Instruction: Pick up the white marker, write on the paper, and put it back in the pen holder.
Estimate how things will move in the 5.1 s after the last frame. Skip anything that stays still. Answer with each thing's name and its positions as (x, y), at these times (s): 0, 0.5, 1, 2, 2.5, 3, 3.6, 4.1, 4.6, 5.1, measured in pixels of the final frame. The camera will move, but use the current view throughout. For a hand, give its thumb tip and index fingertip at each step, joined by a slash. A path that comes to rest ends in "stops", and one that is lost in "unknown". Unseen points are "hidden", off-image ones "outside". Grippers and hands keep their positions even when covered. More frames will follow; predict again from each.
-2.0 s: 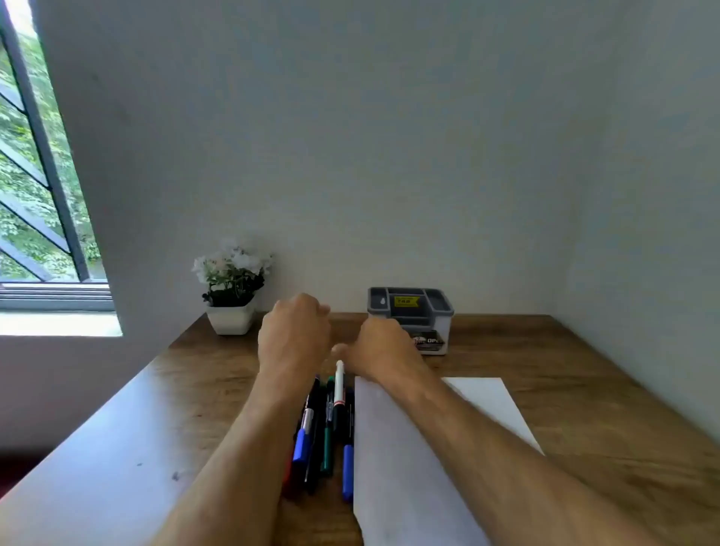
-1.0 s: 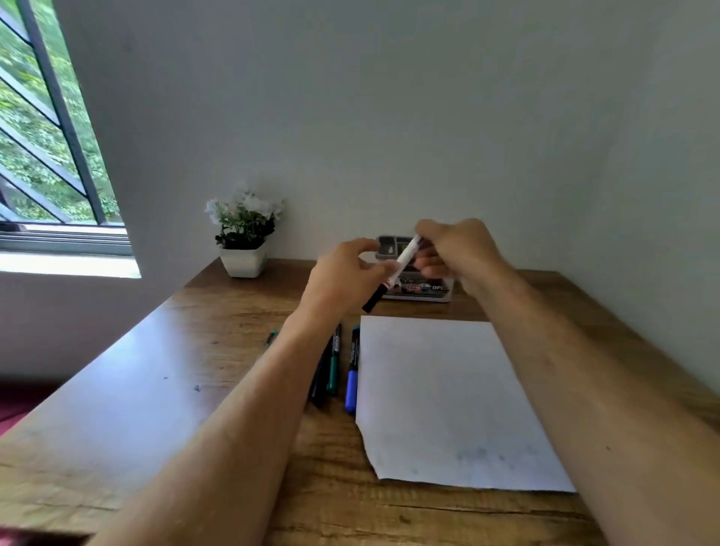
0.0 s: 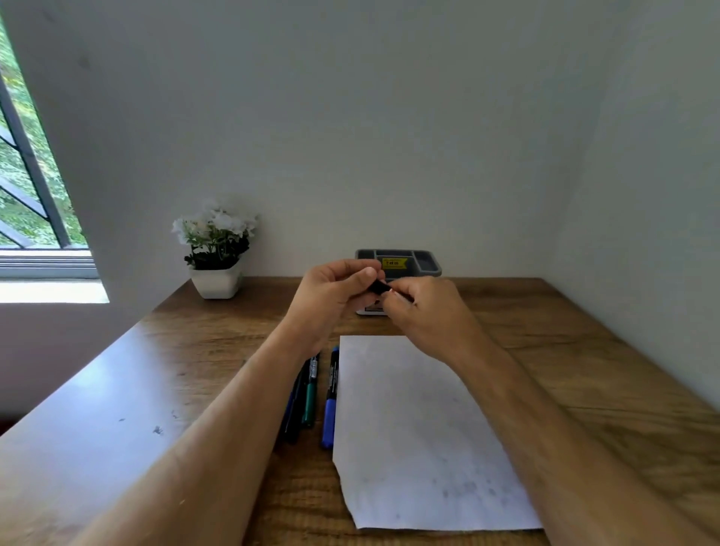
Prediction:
white marker with black cap: (398, 296) (404, 295) (407, 294) (417, 322) (424, 296) (402, 314) (393, 318) (394, 316) (396, 316) (423, 302)
white sheet of paper: (430, 426) (430, 426) (430, 426) (445, 425) (442, 429) (436, 433) stops
left hand: (369, 273)/(379, 267) (366, 266)/(377, 261) (345, 264)/(353, 262) (369, 343)/(369, 338) (370, 344)/(366, 338) (359, 341)/(366, 338) (359, 339)/(367, 336) (360, 341)/(369, 337) (360, 341)/(367, 337) (369, 318)/(376, 314)
right hand: (385, 289)/(379, 300) (386, 283)/(387, 297) (378, 279)/(389, 292) (406, 311)/(407, 289) (395, 301)/(389, 302) (373, 325)/(370, 329) (364, 327)/(372, 333) (363, 325)/(375, 333) (366, 327)/(379, 335) (390, 305)/(395, 310)

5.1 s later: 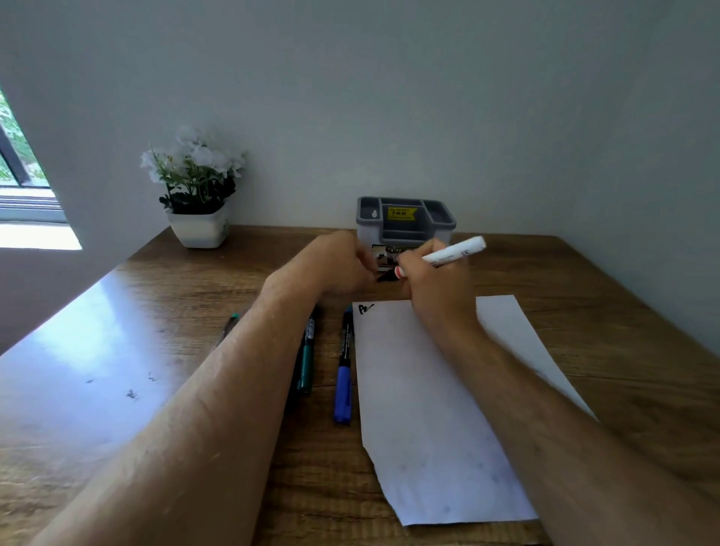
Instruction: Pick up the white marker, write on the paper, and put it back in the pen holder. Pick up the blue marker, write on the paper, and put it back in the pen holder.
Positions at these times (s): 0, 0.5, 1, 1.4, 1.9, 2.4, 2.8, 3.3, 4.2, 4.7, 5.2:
white marker with black cap: (439, 257) (450, 233) (442, 225) (441, 213) (408, 218) (411, 210) (408, 169) (394, 155) (410, 179) (401, 172) (401, 172)
left hand: (373, 274)/(381, 269) (365, 217)/(382, 205) (370, 222)/(376, 218) (371, 218)/(372, 210) (360, 205)/(361, 208) (374, 207)/(371, 199) (375, 167)/(349, 135) (368, 155)/(354, 141) (378, 181)/(364, 200) (364, 231)/(328, 239) (367, 240)/(345, 249)
right hand: (399, 259)/(405, 266) (416, 229)/(426, 228) (435, 225)/(420, 221) (428, 220)/(432, 219) (396, 241)/(394, 229) (400, 236)/(398, 228) (405, 232)/(405, 215) (393, 237)/(396, 230) (384, 244)/(384, 246) (367, 280)/(370, 290) (347, 327)/(318, 335)

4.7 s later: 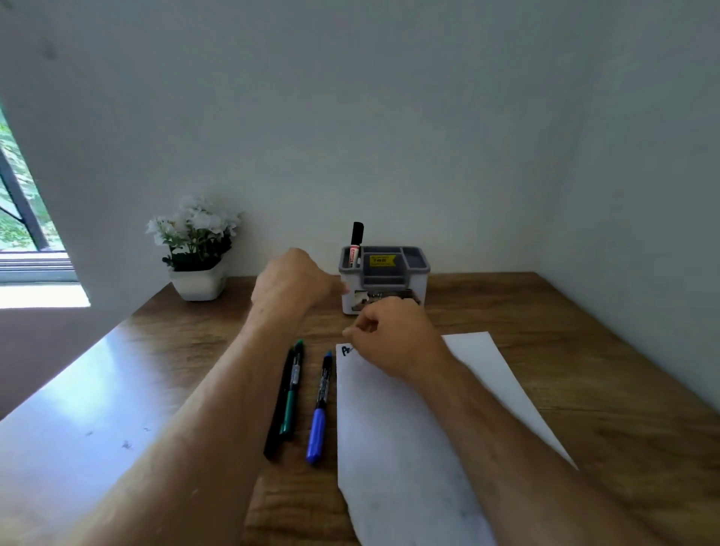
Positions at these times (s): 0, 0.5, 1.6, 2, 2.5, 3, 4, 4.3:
blue marker: (321, 406) (321, 406) (366, 273) (375, 277) (374, 279) (377, 269) (407, 271) (422, 261)
left hand: (345, 280)/(312, 288) (348, 287)/(329, 296) (321, 233)/(346, 244) (353, 245)/(354, 233) (357, 250)/(368, 245) (352, 240)/(362, 240) (341, 278)/(354, 265) (350, 296)/(357, 303)
right hand: (347, 326)/(351, 335) (329, 372)/(302, 380) (369, 284)/(358, 285) (384, 286)/(374, 290) (378, 274)/(371, 286) (375, 264)/(378, 281) (399, 276)/(395, 261) (399, 275)/(390, 280)

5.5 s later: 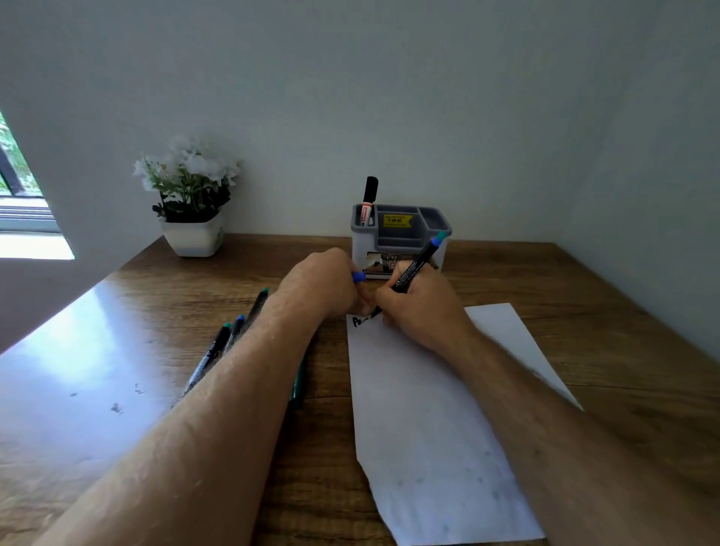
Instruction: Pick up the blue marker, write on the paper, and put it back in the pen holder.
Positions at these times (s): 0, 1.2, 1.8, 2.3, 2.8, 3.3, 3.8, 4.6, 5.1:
blue marker: (412, 272) (413, 272) (421, 267) (465, 241) (453, 244) (438, 235) (385, 240) stops
left hand: (370, 305)/(358, 290) (367, 304)/(357, 290) (368, 307)/(357, 291) (389, 245)/(381, 261) (377, 253)/(383, 265) (371, 238)/(376, 223) (350, 204)/(351, 201) (357, 214)/(362, 197) (367, 216)/(363, 191)
right hand: (370, 285)/(382, 297) (371, 286)/(384, 300) (381, 285)/(398, 294) (425, 231)/(423, 233) (414, 236)/(408, 242) (411, 239)/(415, 223) (396, 252)/(390, 229) (394, 246)/(394, 248) (396, 243)/(393, 247)

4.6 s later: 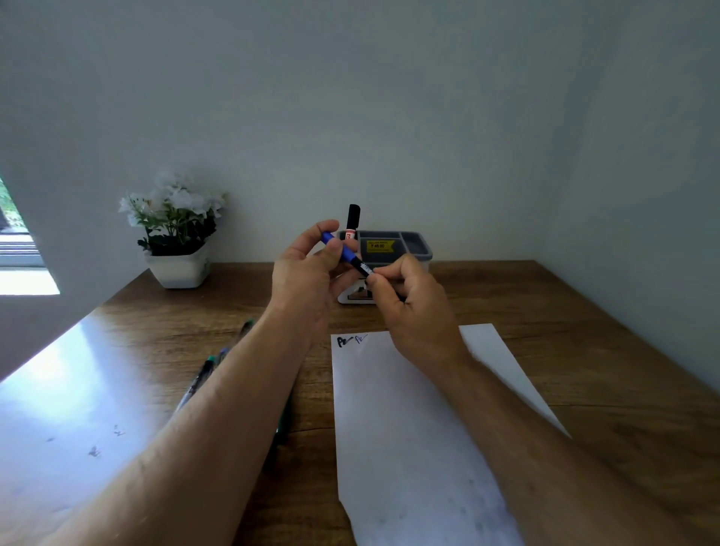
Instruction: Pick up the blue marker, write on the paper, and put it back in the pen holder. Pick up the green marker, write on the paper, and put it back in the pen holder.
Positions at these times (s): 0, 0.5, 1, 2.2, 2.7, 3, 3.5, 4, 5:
blue marker: (362, 267) (363, 269) (378, 239) (413, 221) (413, 236) stops
green marker: (283, 419) hidden hidden hidden hidden hidden hidden hidden (411, 264)
left hand: (337, 243)/(341, 227) (347, 245)/(343, 221) (377, 220)/(366, 197) (425, 222)/(401, 215) (385, 249)/(395, 237) (355, 295)/(363, 286) (327, 322)/(322, 315) (316, 303)/(316, 304) (370, 258)/(373, 261)
right hand: (373, 274)/(374, 276) (375, 271)/(373, 275) (420, 259)/(411, 271) (409, 265)/(404, 278) (397, 278)/(396, 297) (371, 302)/(371, 310) (371, 299)/(369, 306) (370, 299)/(368, 306) (394, 243)/(385, 275)

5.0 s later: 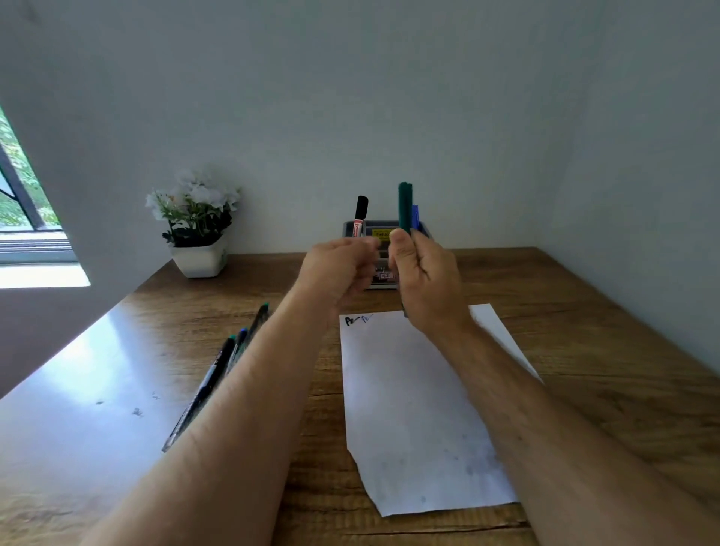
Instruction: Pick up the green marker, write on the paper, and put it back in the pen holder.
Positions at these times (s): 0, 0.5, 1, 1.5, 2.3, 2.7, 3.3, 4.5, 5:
green marker: (405, 242) (385, 252) (379, 244) (414, 284) (424, 290) (416, 288) (414, 288) (414, 288) (431, 276)
left hand: (374, 244)/(377, 247) (363, 236)/(383, 226) (363, 226)/(376, 222) (336, 257)/(353, 247) (368, 318)/(356, 305) unknown
right hand: (395, 228)/(387, 258) (386, 250)/(376, 273) (386, 236)/(384, 281) (413, 262)/(398, 245) (389, 296)/(385, 299) (382, 303)/(387, 309) (379, 304)/(389, 312) (380, 303)/(388, 310) (391, 281)/(396, 294)

